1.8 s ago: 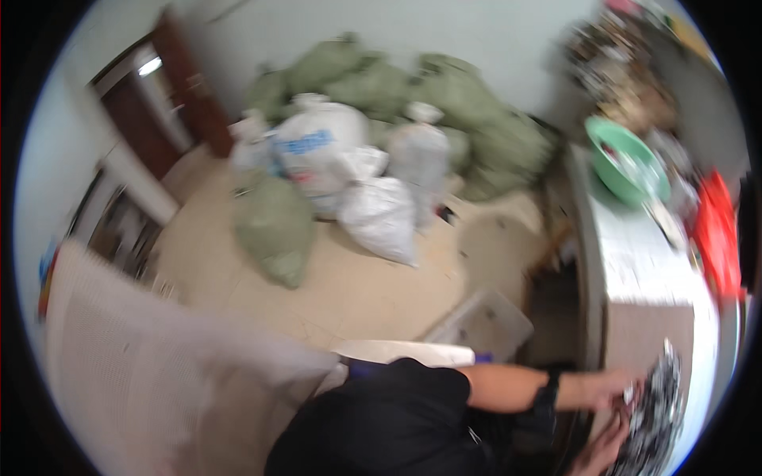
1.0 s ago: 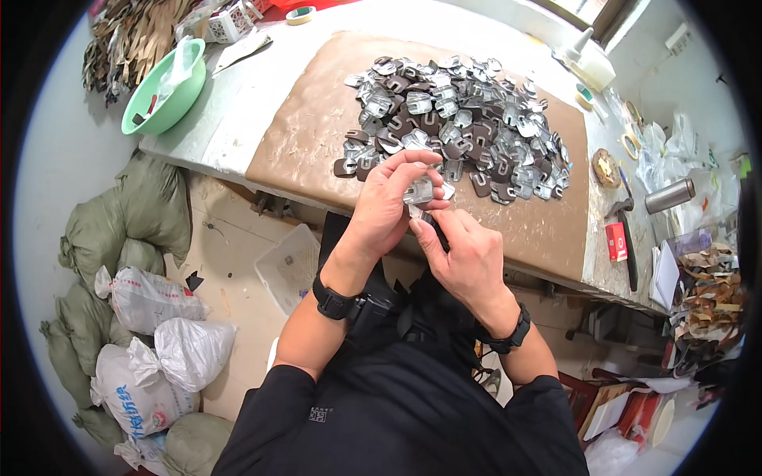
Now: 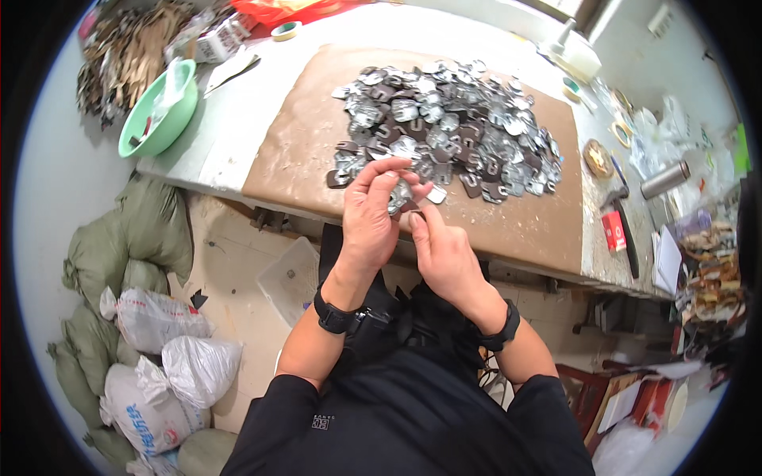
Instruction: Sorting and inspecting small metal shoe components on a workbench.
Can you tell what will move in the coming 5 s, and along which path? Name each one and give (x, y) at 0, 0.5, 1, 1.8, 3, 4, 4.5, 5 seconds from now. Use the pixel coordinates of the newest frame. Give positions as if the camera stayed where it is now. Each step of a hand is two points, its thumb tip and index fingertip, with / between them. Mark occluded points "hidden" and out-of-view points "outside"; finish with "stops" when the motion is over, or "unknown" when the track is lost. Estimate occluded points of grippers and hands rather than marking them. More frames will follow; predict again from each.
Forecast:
stack of small metal plates: (400, 196) (324, 203) (320, 216) (379, 202) (366, 207) (353, 206) (323, 192) (354, 201)
small black-handled knife: (413, 211) hidden hidden (391, 227) hidden hidden hidden hidden
left hand: (389, 170)/(402, 161) (300, 185)/(319, 186) (303, 194)/(310, 199) (369, 159)/(403, 174) (348, 179)/(369, 182) (345, 179)/(356, 193) (306, 164)/(324, 169) (343, 168)/(358, 174)
right hand: (413, 215)/(410, 222) (333, 205)/(334, 182) (324, 230)/(316, 211) (381, 238)/(396, 224) (385, 234)/(369, 222) (343, 228)/(333, 205) (357, 215)/(364, 196) (357, 238)/(362, 206)

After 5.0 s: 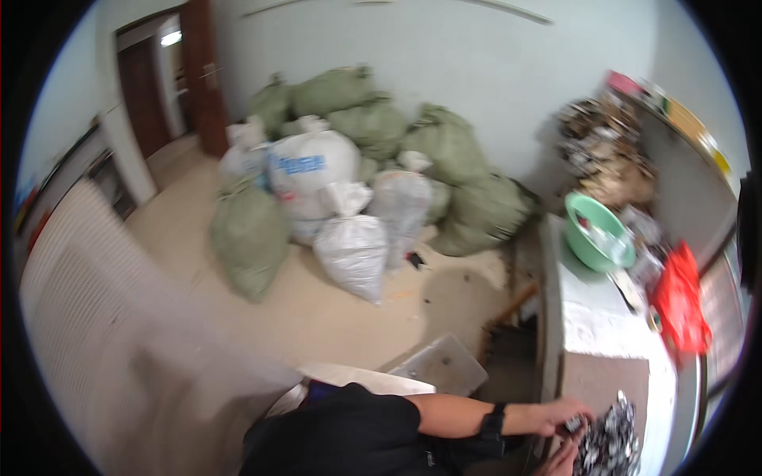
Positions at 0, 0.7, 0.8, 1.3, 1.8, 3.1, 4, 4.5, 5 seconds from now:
stack of small metal plates: (573, 424) (567, 440) (567, 441) (568, 442) (572, 443) (561, 430) (562, 442) (568, 440) (571, 440)
left hand: (594, 410)/(591, 421) (589, 433)/(588, 443) (587, 431)/(591, 435) (584, 431)/(588, 435) (588, 429)/(592, 433) (580, 420)/(581, 430) (579, 436)/(582, 443) (584, 430)/(589, 434) (586, 427)/(590, 431)
right hand: (567, 437)/(574, 431) (552, 449)/(553, 455) (552, 450)/(551, 459) (556, 451)/(547, 456) (564, 461)/(550, 456) (546, 442)/(552, 447) (551, 451)/(554, 454) (559, 452)/(546, 453) (562, 458)/(550, 452)

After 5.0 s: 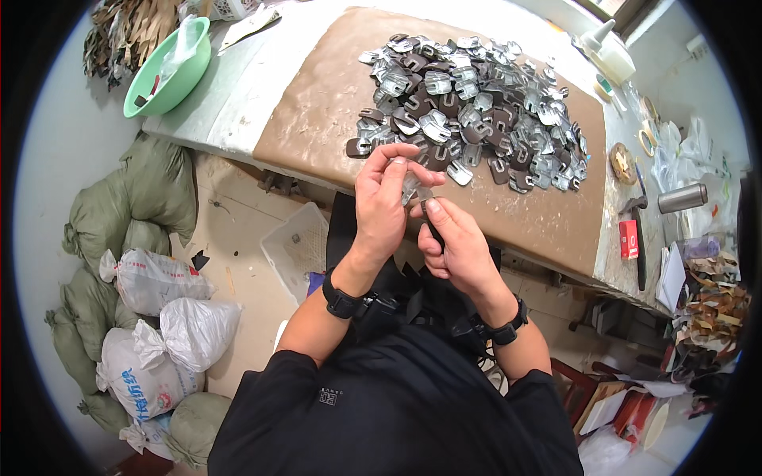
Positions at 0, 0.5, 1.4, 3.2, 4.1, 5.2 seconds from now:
stack of small metal plates: (408, 187) (418, 191) (417, 193) (400, 187) (315, 217) (380, 196)
small black-handled knife: (431, 218) (447, 206) (455, 221) (418, 196) (351, 210) (393, 219)
left hand: (400, 158)/(412, 149) (413, 166)/(428, 162) (421, 170)/(435, 171) (397, 154)/(404, 143) (291, 198)/(305, 197) (370, 158)/(394, 162)
right hand: (436, 203)/(415, 219) (418, 206)/(433, 187) (438, 219)/(447, 200) (416, 206)/(414, 215) (331, 219)/(325, 206) (386, 227)/(396, 219)

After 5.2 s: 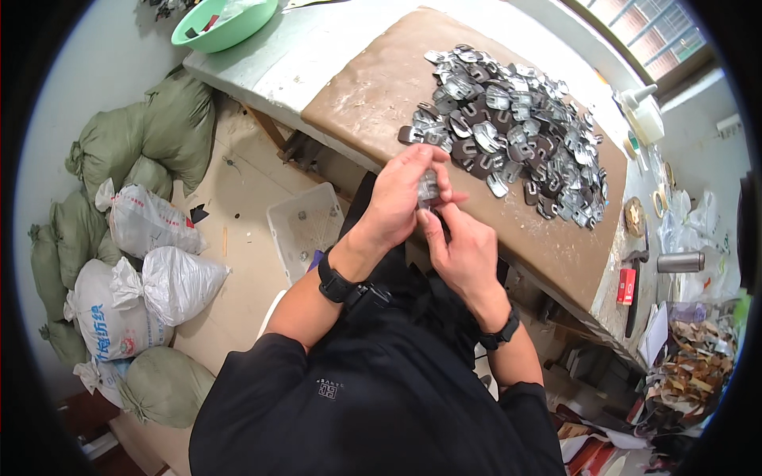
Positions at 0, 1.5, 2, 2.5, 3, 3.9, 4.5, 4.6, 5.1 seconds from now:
stack of small metal plates: (426, 187) (455, 211) (464, 197) (454, 200) (467, 199) (464, 188) (421, 183) (366, 178) (416, 186)
small black-handled knife: (433, 212) hidden (487, 238) (456, 225) (471, 225) (474, 225) (462, 223) (459, 223) (447, 222)
left hand: (427, 149)/(448, 159) (446, 180)/(464, 189) (473, 167)/(485, 174) (462, 168)/(475, 172) (476, 169)/(491, 171) (464, 160)/(475, 154) (419, 153)/(426, 142) (360, 154)/(371, 140) (420, 152)/(442, 156)
right hand: (426, 217)/(435, 213) (475, 225)/(487, 209) (473, 241)/(490, 238) (452, 229)/(466, 228) (461, 230)/(475, 227) (484, 212)/(459, 223) (425, 200)/(438, 186) (378, 201)/(388, 185) (427, 230)/(449, 213)

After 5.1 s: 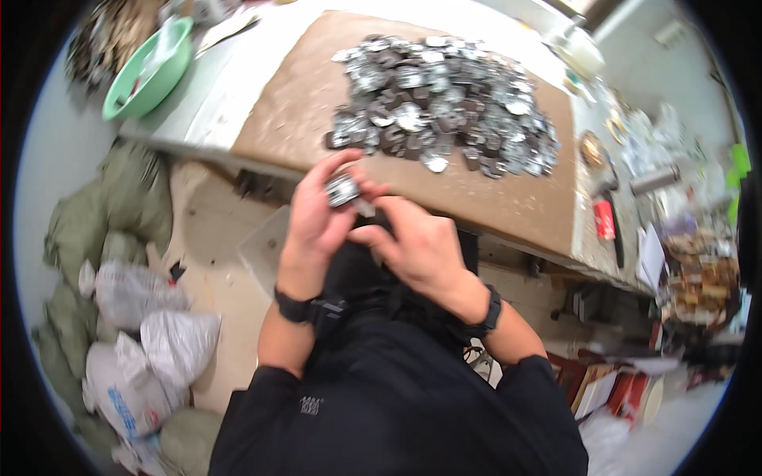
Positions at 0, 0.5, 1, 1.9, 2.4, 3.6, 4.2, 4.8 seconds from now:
stack of small metal plates: (342, 190) (368, 192) (360, 183) (381, 194) (392, 221) (360, 202) (345, 197) (333, 205)
small black-handled knife: (376, 215) (378, 218) (388, 203) (416, 202) hidden (370, 224) (374, 211) (370, 209)
left hand: (335, 157)/(357, 153) (366, 157)/(389, 159) (346, 155)/(361, 143) (370, 165)/(391, 158) (391, 182)/(415, 202) (364, 170)/(379, 159) (336, 167)/(349, 153) (320, 177)/(335, 162)
right hand: (358, 230)/(377, 205) (373, 227)/(384, 207) (394, 202)/(385, 216) (392, 203)/(401, 192) (411, 227)/(403, 210) (363, 232)/(381, 215) (378, 210)/(366, 228) (350, 215)/(357, 192)

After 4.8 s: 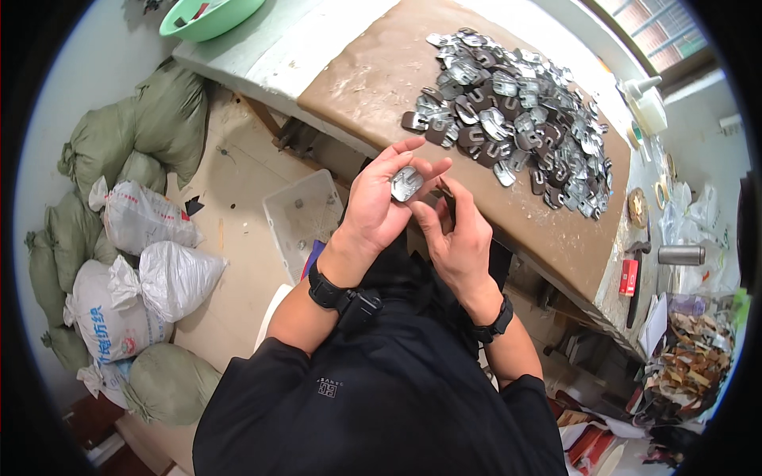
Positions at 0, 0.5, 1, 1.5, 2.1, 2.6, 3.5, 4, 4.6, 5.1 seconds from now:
stack of small metal plates: (406, 183) (350, 190) (333, 202) (243, 221) (382, 181) (424, 189) (438, 177) (444, 178) (437, 187) (461, 186)
small black-handled knife: (448, 202) (384, 194) (323, 188) (335, 205) (391, 213) (428, 213) (451, 201) (463, 195) (473, 209) (481, 222)
left hand: (403, 152)/(421, 141) (344, 159)/(354, 143) (323, 192)/(325, 183) (224, 221)/(222, 219) (386, 147)/(405, 135) (439, 159)/(453, 153) (438, 144)/(454, 134) (451, 143)/(464, 138) (429, 150)/(449, 152) (471, 157)/(484, 152)
right hand: (425, 200)/(440, 180) (339, 202)/(337, 175) (306, 195)/(304, 180) (314, 207)/(321, 197) (381, 222)/(401, 212) (418, 217)/(435, 210) (460, 216)/(453, 211) (458, 198)/(449, 207) (461, 200)/(467, 190) (467, 225)/(486, 220)

